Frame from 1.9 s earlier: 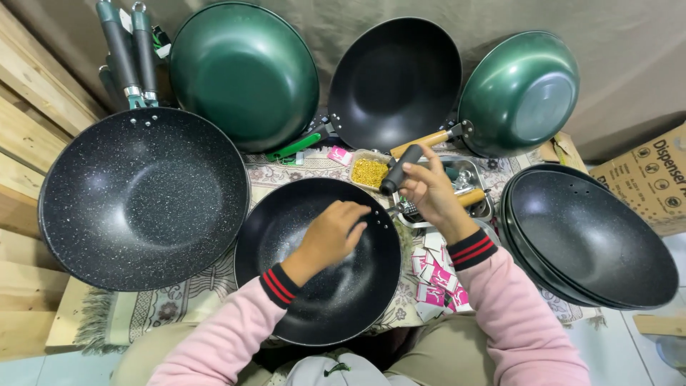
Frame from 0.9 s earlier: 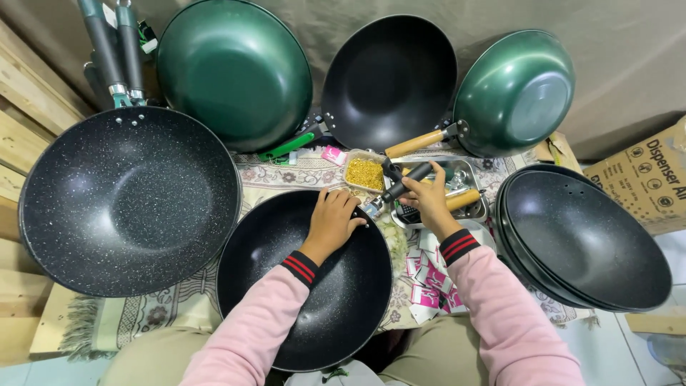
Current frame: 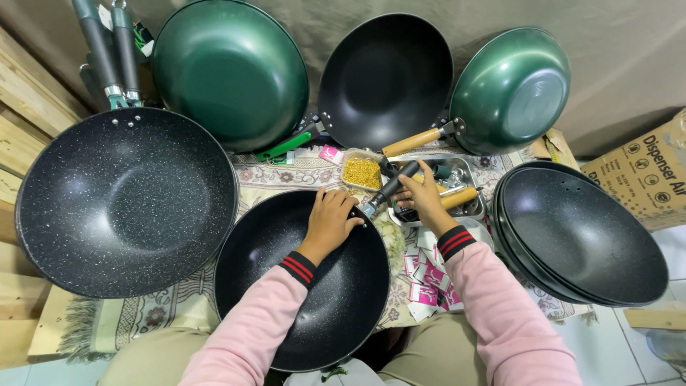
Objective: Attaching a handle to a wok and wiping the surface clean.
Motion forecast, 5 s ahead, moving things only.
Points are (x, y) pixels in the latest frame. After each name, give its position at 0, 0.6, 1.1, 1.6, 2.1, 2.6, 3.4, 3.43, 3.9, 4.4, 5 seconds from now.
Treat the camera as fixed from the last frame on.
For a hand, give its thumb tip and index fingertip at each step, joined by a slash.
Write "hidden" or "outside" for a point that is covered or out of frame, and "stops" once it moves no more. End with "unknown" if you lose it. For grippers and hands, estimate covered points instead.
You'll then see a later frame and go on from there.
green end cap with long eye bolt: (443, 170) (443, 170) (443, 170) (442, 171) (441, 172) (444, 169) (408, 190) (404, 190) (357, 189) (387, 194) (373, 181)
left hand: (361, 221)/(356, 203) (383, 206)/(371, 199) (384, 210)/(371, 186) (384, 205)/(373, 197) (426, 217)/(427, 206) (410, 224)/(428, 202) (387, 193)/(383, 187) (385, 194)/(381, 189) (346, 174)/(360, 172) (379, 186)/(389, 177) (358, 174)/(359, 179)
right hand: (400, 176)/(419, 161) (394, 179)/(420, 162) (394, 180)/(415, 163) (425, 169)/(435, 155) (447, 178)/(448, 168) (443, 175)/(442, 162) (408, 200)/(416, 187) (404, 201)/(411, 187) (371, 217)/(373, 175) (398, 174)/(393, 165) (391, 184)/(385, 173)

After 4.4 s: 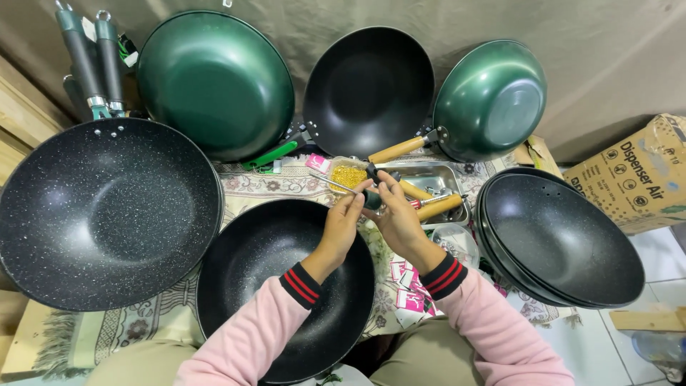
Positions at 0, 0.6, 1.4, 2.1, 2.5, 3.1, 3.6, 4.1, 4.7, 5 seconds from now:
black speckled wok: (286, 292) (286, 292) (286, 291) (270, 309) stops
black tubular handle grip: (390, 180) (390, 180) (385, 191) (376, 207) stops
green end cap with long eye bolt: (371, 199) (357, 187) (446, 163) (448, 170) (399, 180) stops
left hand: (362, 192)/(372, 183) (342, 180)/(344, 186) (387, 204)/(373, 176) (376, 225)/(353, 230) (376, 224)/(353, 228) (376, 224)/(354, 227) (376, 224)/(354, 228) (373, 224)/(363, 213) (375, 223)/(358, 226) (373, 223)/(357, 225)
right hand: (381, 180)/(377, 172) (375, 189)/(369, 179) (470, 148)/(457, 149) (473, 156)/(461, 156) (399, 160)/(391, 166) (404, 167)/(399, 163) (417, 170)/(404, 167) (406, 167)/(404, 170) (417, 169)/(402, 163) (407, 170)/(399, 161)

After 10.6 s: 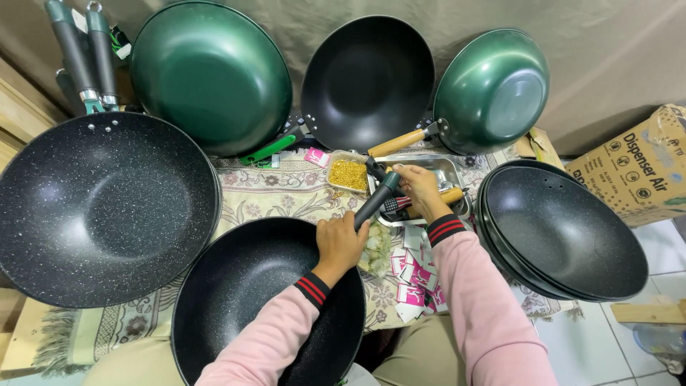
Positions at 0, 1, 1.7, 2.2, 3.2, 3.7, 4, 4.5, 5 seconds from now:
right hand: (394, 166)/(397, 168) (394, 164)/(397, 163) (408, 163)/(399, 160) (400, 167)/(398, 166) (400, 171)/(396, 163) (392, 167)/(396, 165) (402, 164)/(398, 160) (402, 173)/(397, 162) (402, 173)/(397, 164)

